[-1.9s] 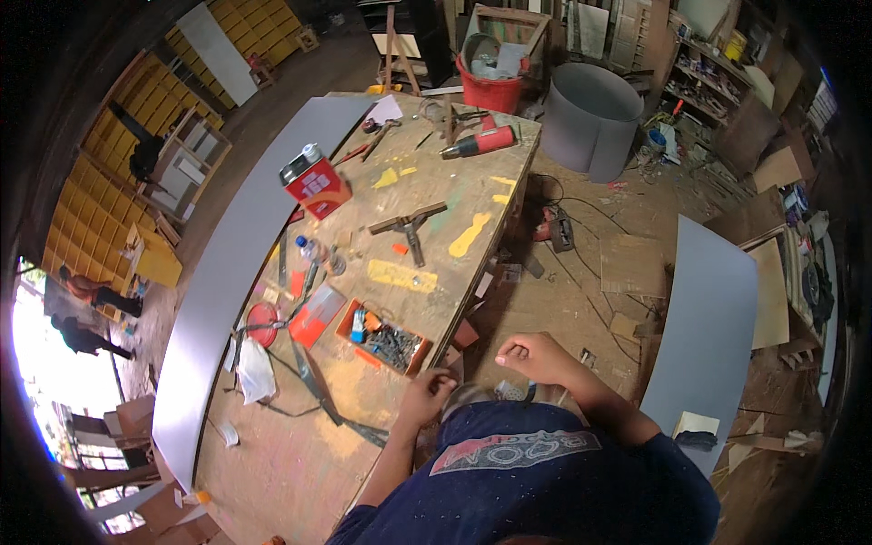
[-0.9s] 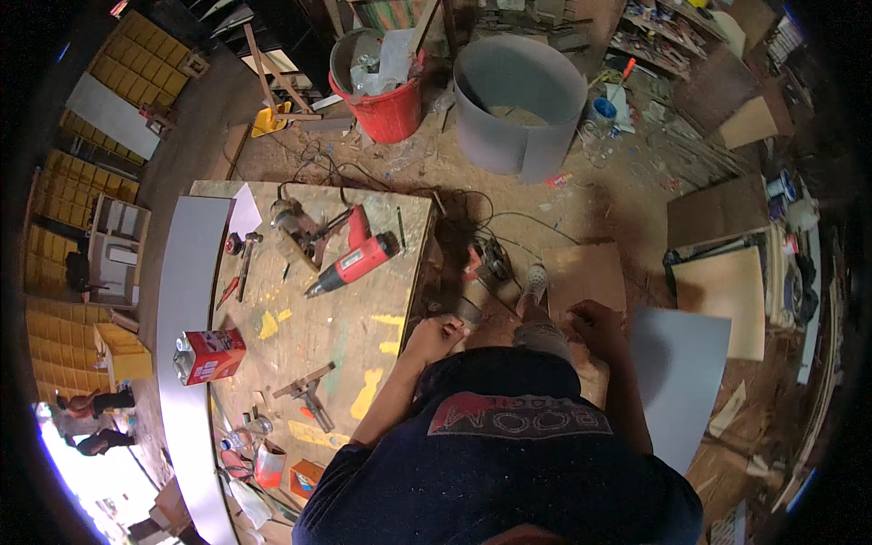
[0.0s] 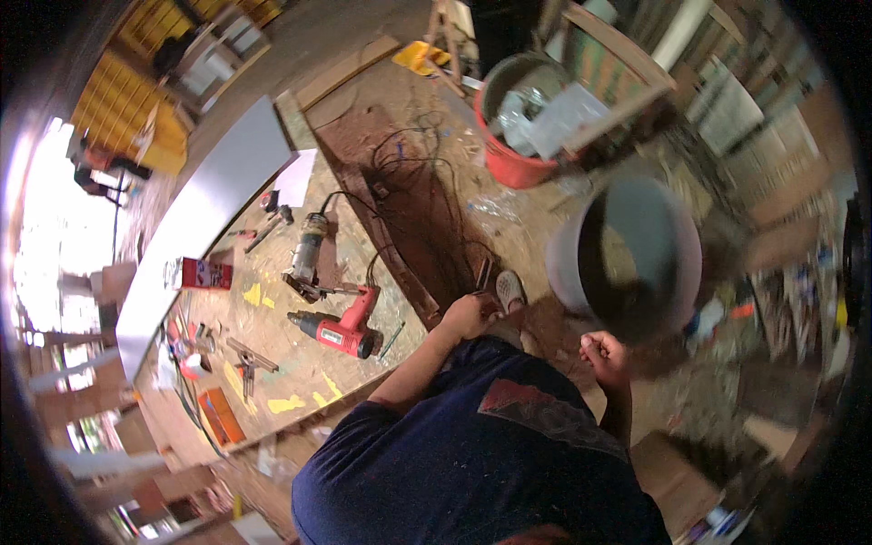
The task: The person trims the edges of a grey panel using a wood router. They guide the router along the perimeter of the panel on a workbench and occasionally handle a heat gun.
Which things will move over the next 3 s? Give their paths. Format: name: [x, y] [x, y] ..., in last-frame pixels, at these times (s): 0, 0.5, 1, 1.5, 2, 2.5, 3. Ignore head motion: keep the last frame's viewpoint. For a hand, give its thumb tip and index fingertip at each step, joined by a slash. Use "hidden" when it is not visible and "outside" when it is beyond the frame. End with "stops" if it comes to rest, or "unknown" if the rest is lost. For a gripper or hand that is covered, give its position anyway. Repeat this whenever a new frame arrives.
grey corded wood router: [308, 251] [308, 251] [315, 272] [322, 278] [268, 166] [303, 75] [331, 36]
left hand: [496, 317]/[495, 307] [343, 246]/[348, 248] [306, 270]/[322, 274] [318, 279]/[332, 289] [289, 170]/[287, 182] [335, 97]/[312, 112] [303, 48]/[283, 55]
right hand: [587, 339]/[584, 341] [521, 178]/[523, 181] [474, 120]/[476, 122] [384, 119]/[386, 121] [296, 106]/[289, 109] [333, 85]/[308, 95] [344, 46]/[351, 53]

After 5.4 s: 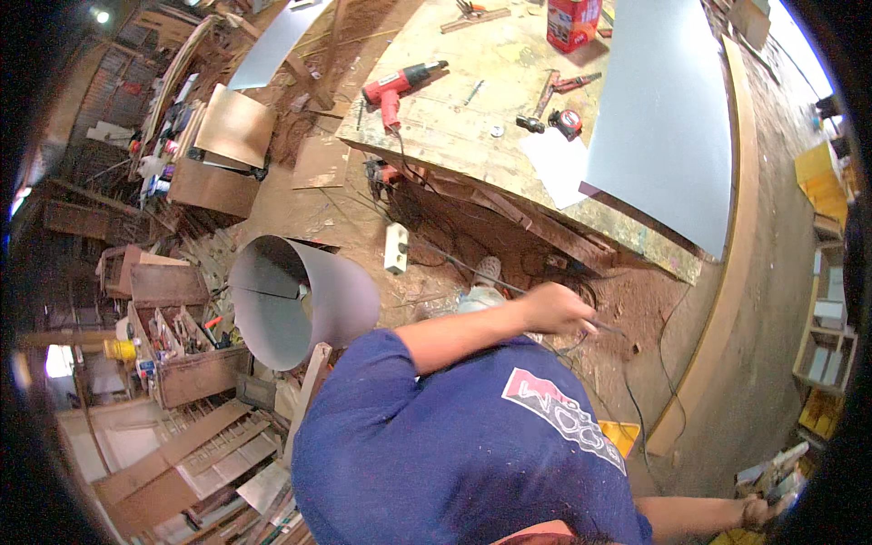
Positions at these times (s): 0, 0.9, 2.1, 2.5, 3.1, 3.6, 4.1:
grey corded wood router: [777, 488] outside outside [725, 537] hidden hidden hidden
white power strip: [395, 248] hidden [484, 274] [659, 329] hidden hidden hidden
left hand: [585, 336]/[577, 321] [676, 410]/[678, 391] [530, 266]/[510, 260] [692, 347]/[680, 328] [789, 354]/[792, 346] [819, 339]/[820, 335] unknown

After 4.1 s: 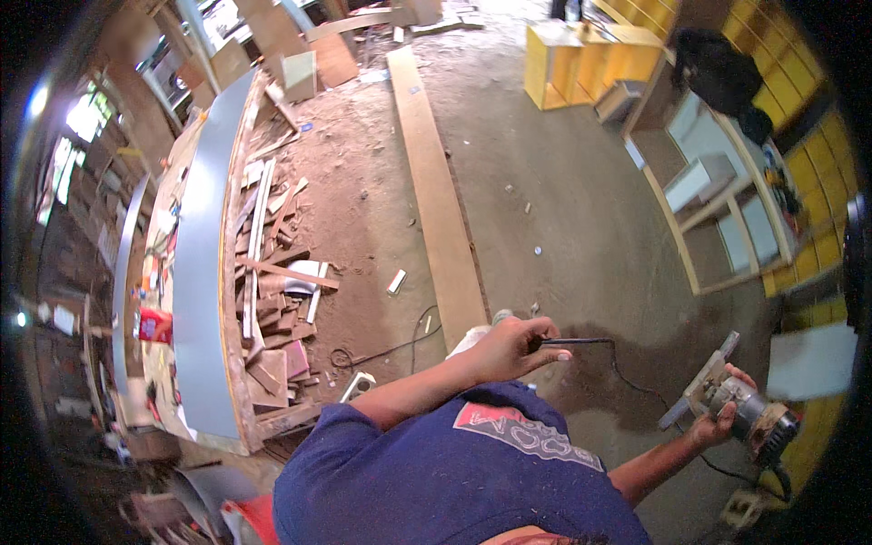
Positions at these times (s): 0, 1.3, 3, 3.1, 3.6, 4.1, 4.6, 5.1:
grey corded wood router: [743, 409] [639, 198] [187, 409] [183, 431] [178, 468] [167, 455] [169, 495] [174, 513]
white power strip: [358, 388] [414, 343] hidden hidden hidden hidden hidden hidden
left hand: [561, 355]/[545, 347] [446, 345]/[433, 342] [325, 524]/[326, 524] [313, 523]/[313, 524] [226, 484]/[223, 482] [194, 449]/[193, 443] [180, 438]/[180, 434] [180, 457]/[181, 454]
right hand: [729, 407]/[741, 376] [625, 224]/[603, 193] [195, 424]/[187, 406] [188, 441]/[178, 423] [180, 474]/[170, 458] [167, 456]/[161, 444] [166, 483]/[167, 481] [170, 496]/[172, 499]

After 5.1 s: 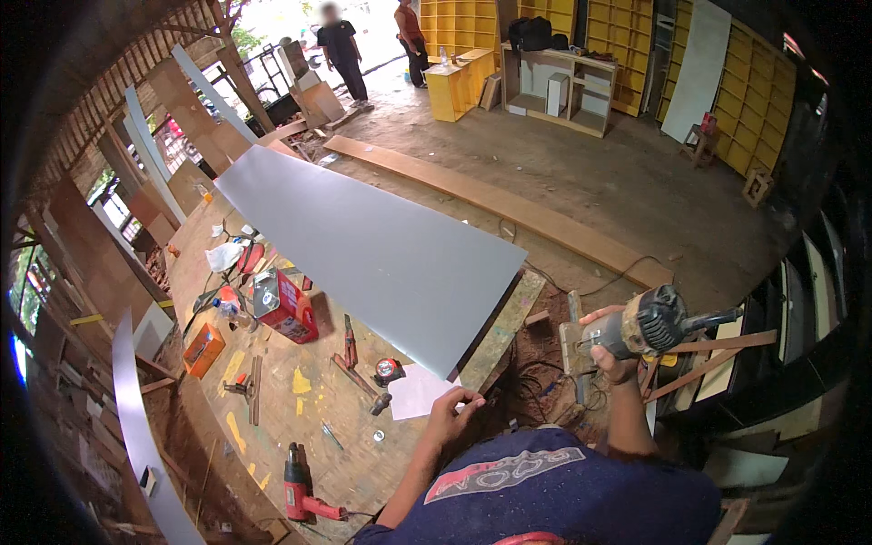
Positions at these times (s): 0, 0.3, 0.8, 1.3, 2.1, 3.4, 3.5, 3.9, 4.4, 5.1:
grey corded wood router: [632, 330] [626, 329] [653, 291] [619, 308] [541, 397] [517, 389] stops
left hand: [482, 402]/[476, 400] [498, 397]/[495, 401] [517, 400]/[512, 406] [535, 403]/[527, 404] [525, 404]/[531, 381] [465, 393]/[470, 408] [459, 393]/[467, 408] [453, 375]/[475, 381] [472, 401]/[470, 390] [467, 405]/[457, 401]
right hand: [590, 347]/[601, 314] [590, 344]/[602, 318] [617, 297]/[628, 260] [602, 332]/[606, 318] [541, 430]/[547, 391] [523, 416]/[530, 367] [521, 412]/[530, 372] [519, 416]/[525, 382] [518, 422]/[525, 374] [519, 423]/[528, 371]

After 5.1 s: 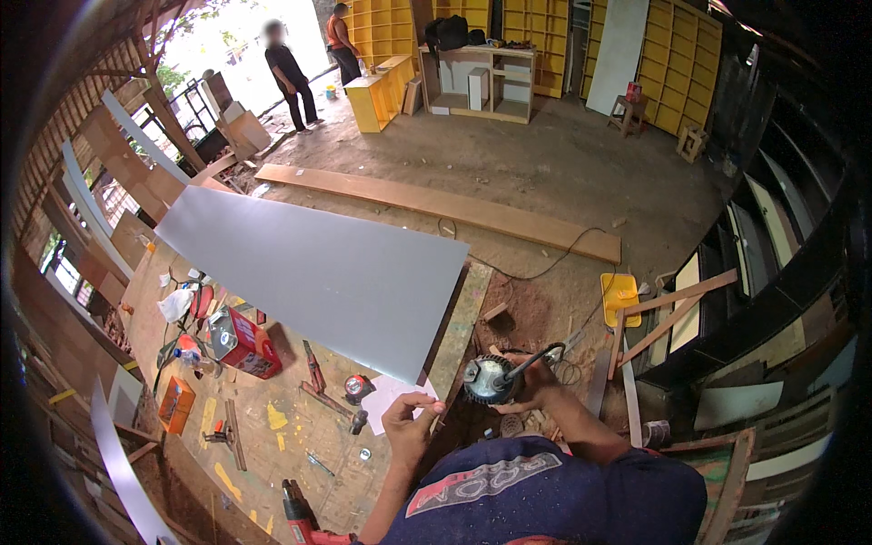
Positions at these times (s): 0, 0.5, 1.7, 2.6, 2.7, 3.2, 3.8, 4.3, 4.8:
left hand: [441, 404]/[430, 401] [421, 401]/[436, 407] [462, 371]/[465, 354] [460, 382]/[468, 357] [461, 382]/[470, 356] [458, 384]/[469, 359] [460, 382]/[471, 360] [462, 382]/[473, 358] [467, 379]/[476, 359]
right hand: [497, 410]/[494, 358] [491, 407]/[490, 364] [478, 400]/[478, 363] [479, 396]/[481, 367] [479, 397]/[482, 368] [480, 400]/[481, 367] [481, 393]/[479, 370] [484, 398]/[483, 369] [487, 404]/[485, 372]

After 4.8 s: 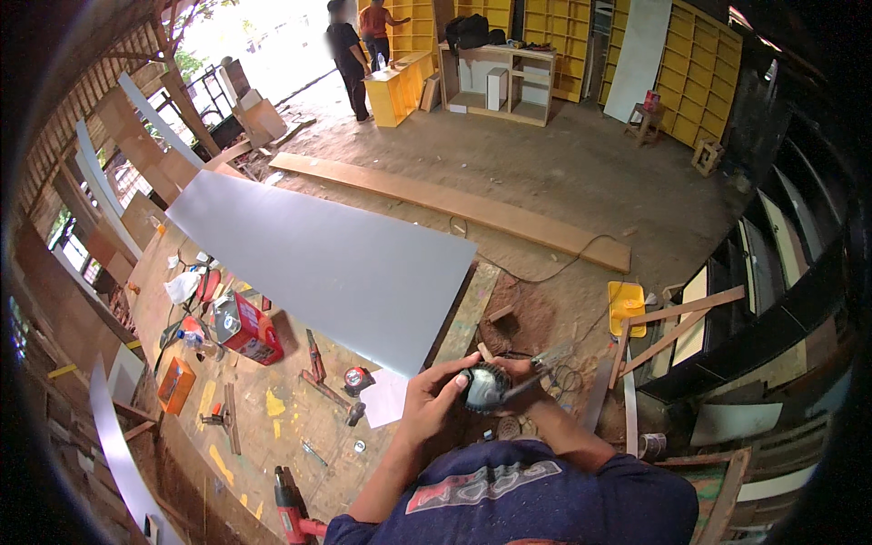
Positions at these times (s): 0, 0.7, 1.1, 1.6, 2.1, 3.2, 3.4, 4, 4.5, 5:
grey corded wood router: [485, 386] [505, 390] [476, 400] [410, 398] [401, 396] [456, 383] [457, 407] [394, 392] [392, 377] [412, 356]
left hand: [463, 379]/[473, 359] [408, 349]/[407, 348] [400, 323]/[383, 302] unknown
right hand: [483, 405]/[482, 373] [494, 390]/[495, 373] [452, 401]/[467, 377] [402, 389]/[415, 374] [394, 386]/[411, 367] [447, 373]/[458, 358] [453, 391]/[458, 377] [391, 394]/[414, 369] [395, 372]/[411, 355] [422, 348]/[420, 342]

